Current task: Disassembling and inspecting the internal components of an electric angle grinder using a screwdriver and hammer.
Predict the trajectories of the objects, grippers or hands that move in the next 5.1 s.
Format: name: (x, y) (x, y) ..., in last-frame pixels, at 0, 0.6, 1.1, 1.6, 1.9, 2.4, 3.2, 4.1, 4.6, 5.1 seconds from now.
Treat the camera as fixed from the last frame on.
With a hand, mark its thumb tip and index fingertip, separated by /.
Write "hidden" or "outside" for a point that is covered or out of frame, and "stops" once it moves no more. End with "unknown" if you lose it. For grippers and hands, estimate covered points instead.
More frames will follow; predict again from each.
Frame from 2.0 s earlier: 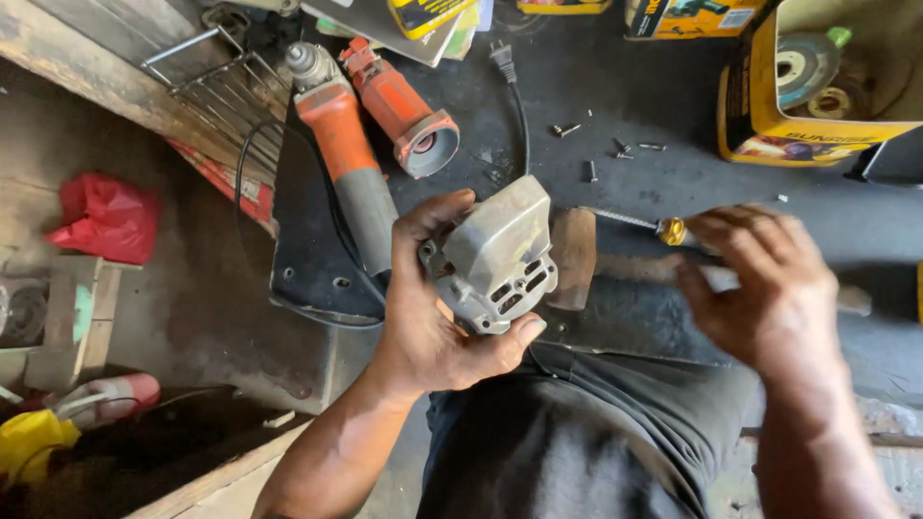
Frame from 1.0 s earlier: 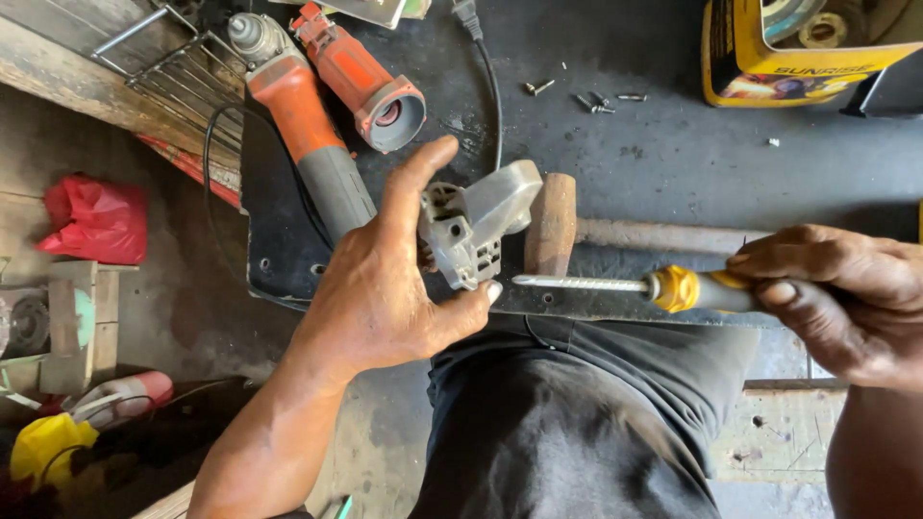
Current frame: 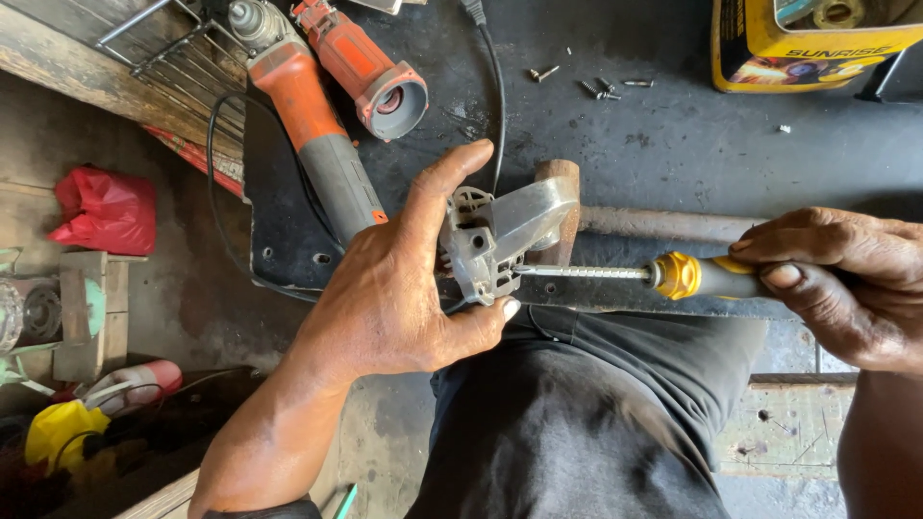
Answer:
grey metal gear housing with armature: (498, 239) (504, 239) (493, 239) (493, 245) (500, 248) (504, 243) (511, 223) (521, 244) (513, 229) (521, 236)
yellow and grey screwdriver: (689, 277) (718, 227) (707, 227) (700, 247) (699, 249) (694, 258) (704, 259) (673, 288) (663, 283) (656, 287)
left hand: (499, 309)/(480, 148) (508, 306)/(495, 160) (498, 303)/(480, 174) (496, 309)/(487, 187) (498, 307)/(491, 191) (498, 298)/(496, 183) (501, 277)/(507, 166) (520, 271)/(521, 186) (510, 259)/(507, 168) (517, 259)/(505, 152)
right hand: (778, 267)/(744, 248) (866, 209)/(859, 155) (862, 197)/(842, 181) (780, 287)/(807, 176) (763, 251)/(776, 218) (729, 274)/(751, 230) (720, 300)/(724, 228) (688, 305)/(689, 288) (689, 314)/(693, 271) (698, 318)/(684, 285)

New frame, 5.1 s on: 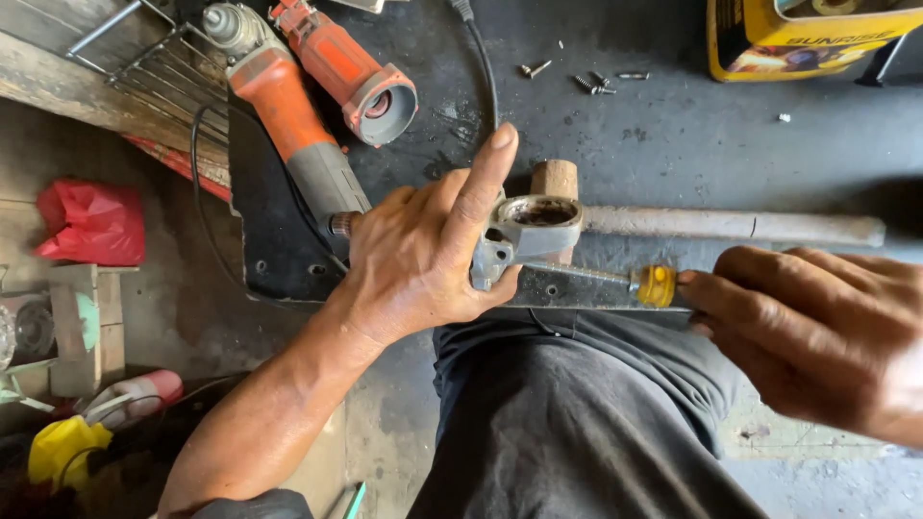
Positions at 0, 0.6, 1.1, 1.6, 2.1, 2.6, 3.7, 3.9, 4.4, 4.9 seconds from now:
grey metal gear housing with armature: (519, 235) (508, 258) (499, 296) (486, 274) (542, 275) (491, 247) (443, 230) (453, 227) (447, 215) (445, 218)
yellow and grey screwdriver: (663, 287) (696, 311) (743, 165) (719, 156) (739, 153) stops
small metal screw: (535, 69) (535, 69) (535, 69) (535, 69) (535, 69) (535, 69) (546, 22) (583, 32) (613, 26) (616, 178)
left hand: (515, 258)/(499, 151) (513, 291)/(483, 204) (498, 289)/(450, 278) (507, 300)/(435, 216) (522, 260)/(570, 272) (401, 264)/(380, 192) (399, 216)/(423, 183) (406, 214)/(430, 178) (397, 209)/(422, 178) (394, 208)/(419, 175)
right hand: (705, 313)/(690, 279) (738, 336)/(705, 297) (755, 186)/(766, 161) (733, 172)/(756, 141) (575, 303)/(544, 250) (540, 277)/(514, 213) (556, 16)/(563, 29) (589, 39)/(584, 39) (624, 29)/(626, 43) (623, 183)/(635, 177)

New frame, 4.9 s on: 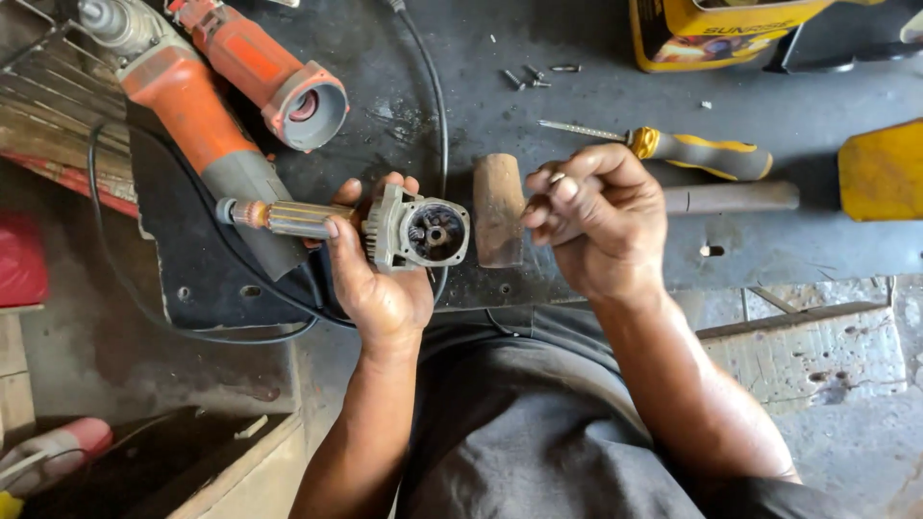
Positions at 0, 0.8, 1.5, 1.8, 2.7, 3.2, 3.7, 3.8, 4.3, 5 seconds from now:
grey metal gear housing with armature: (387, 229) (381, 229) (380, 233) (292, 286) (294, 345) (310, 336) (362, 270) (362, 264) (369, 250) (368, 248)
small metal screw: (555, 179) (537, 215) (509, 224) hidden hidden hidden (446, 75) stops
left hand: (329, 223)/(355, 186) (323, 223)/(348, 188) (320, 234)/(343, 192) (228, 307)/(243, 242) (234, 362)/(252, 306) (249, 350)/(267, 292) (316, 275)/(325, 226) (310, 267)/(320, 220) (320, 250)/(328, 205) (321, 251)/(329, 206)
right hand: (563, 183)/(573, 175) (545, 225)/(566, 147) (511, 239)/(541, 184) (445, 262)/(429, 254) (400, 265)/(423, 256) (522, 57)/(530, 57) (563, 32)/(600, 43) (583, 94)/(591, 100) (629, 160)/(631, 158) (546, 93)/(554, 74)

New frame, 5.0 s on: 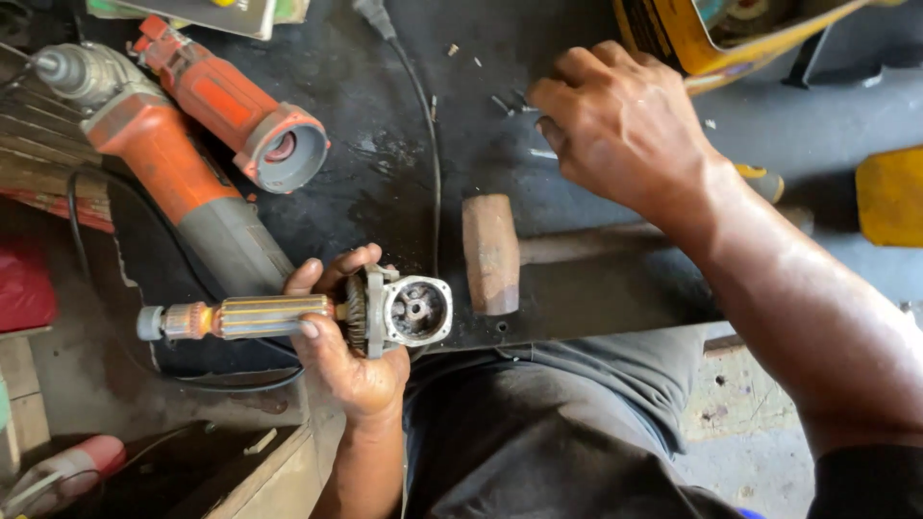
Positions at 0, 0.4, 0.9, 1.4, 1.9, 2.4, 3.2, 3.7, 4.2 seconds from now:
grey metal gear housing with armature: (361, 311) (366, 307) (377, 306) (367, 304) (378, 326) (361, 331) (382, 313) (382, 305) (359, 294)
left hand: (309, 322)/(318, 267) (316, 315)/(322, 263) (334, 312)/(330, 259) (323, 317)/(318, 262) (363, 323)/(358, 269) (357, 328)/(348, 280) (359, 314)/(354, 263) (349, 294)/(348, 254) (311, 254)/(354, 253)
right hand: (546, 126)/(554, 107) (556, 101)/(541, 98) (554, 120)/(552, 118) (525, 191)/(518, 160) (511, 195)/(493, 153) (505, 181)/(488, 146) (514, 191)/(502, 146) (525, 202)/(511, 153) (527, 195)/(518, 151)

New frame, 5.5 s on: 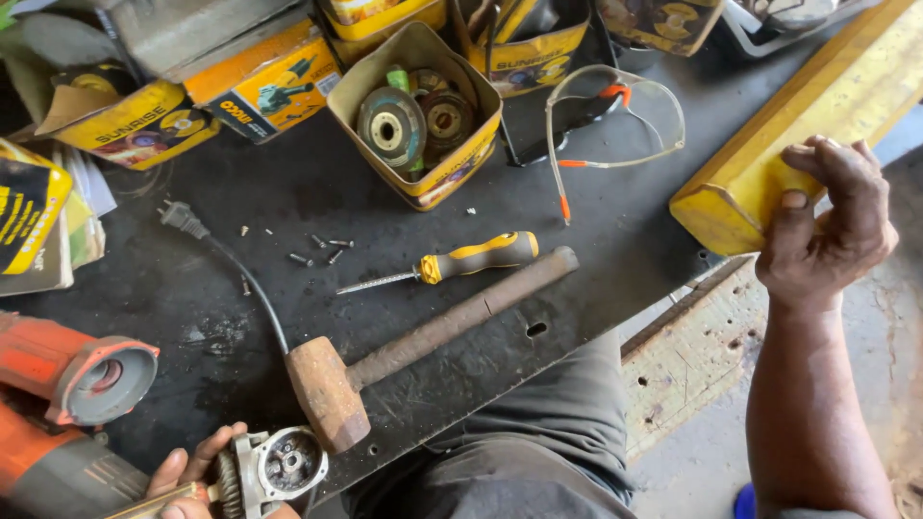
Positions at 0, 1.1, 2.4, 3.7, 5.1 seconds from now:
grey metal gear housing with armature: (248, 476) (224, 501) outside outside (261, 467)
long yellow hexagonal case: (800, 130) (845, 121) stops
yellow Sunrise tub of metal parts: (26, 205) (26, 205) outside outside outside
left hand: (176, 509)/(176, 458) (187, 509)/(184, 467) outside/(148, 496) outside/(182, 477) (190, 454)/(235, 431)
right hand: (799, 194)/(811, 157) (531, 250)/(533, 223) outside outside (603, 278)/(600, 265)

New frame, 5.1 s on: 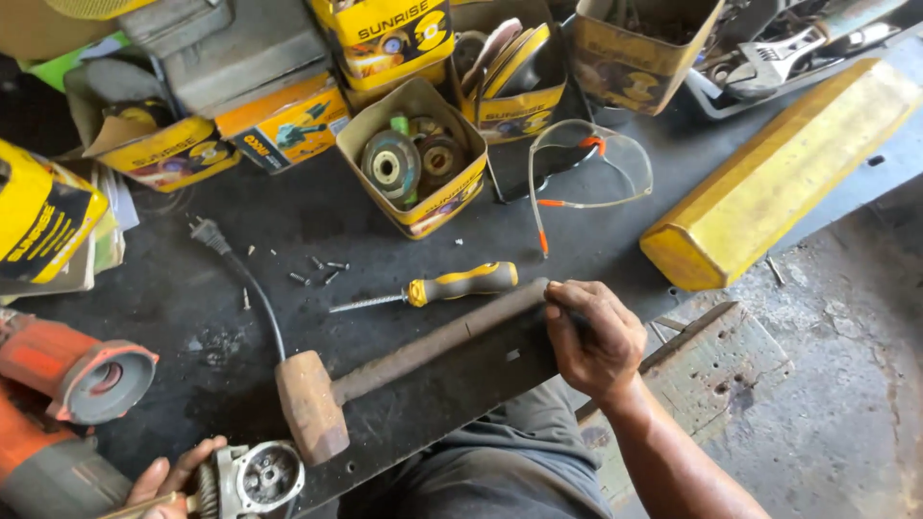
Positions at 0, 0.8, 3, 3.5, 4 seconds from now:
grey metal gear housing with armature: (231, 483) (243, 479) (90, 357) (81, 356) (102, 343)
dirty brownish Sunrise tub: (642, 50) (642, 50) (598, 61) (666, 55) (689, 45)
left hand: (163, 464)/(210, 444) (193, 493)/(183, 448) outside/(3, 346) outside/(17, 333) outside/(40, 323)
right hand: (556, 304)/(553, 292) (541, 291)/(538, 281) (590, 69)/(577, 41) (662, 91)/(679, 79) (694, 87)/(705, 59)

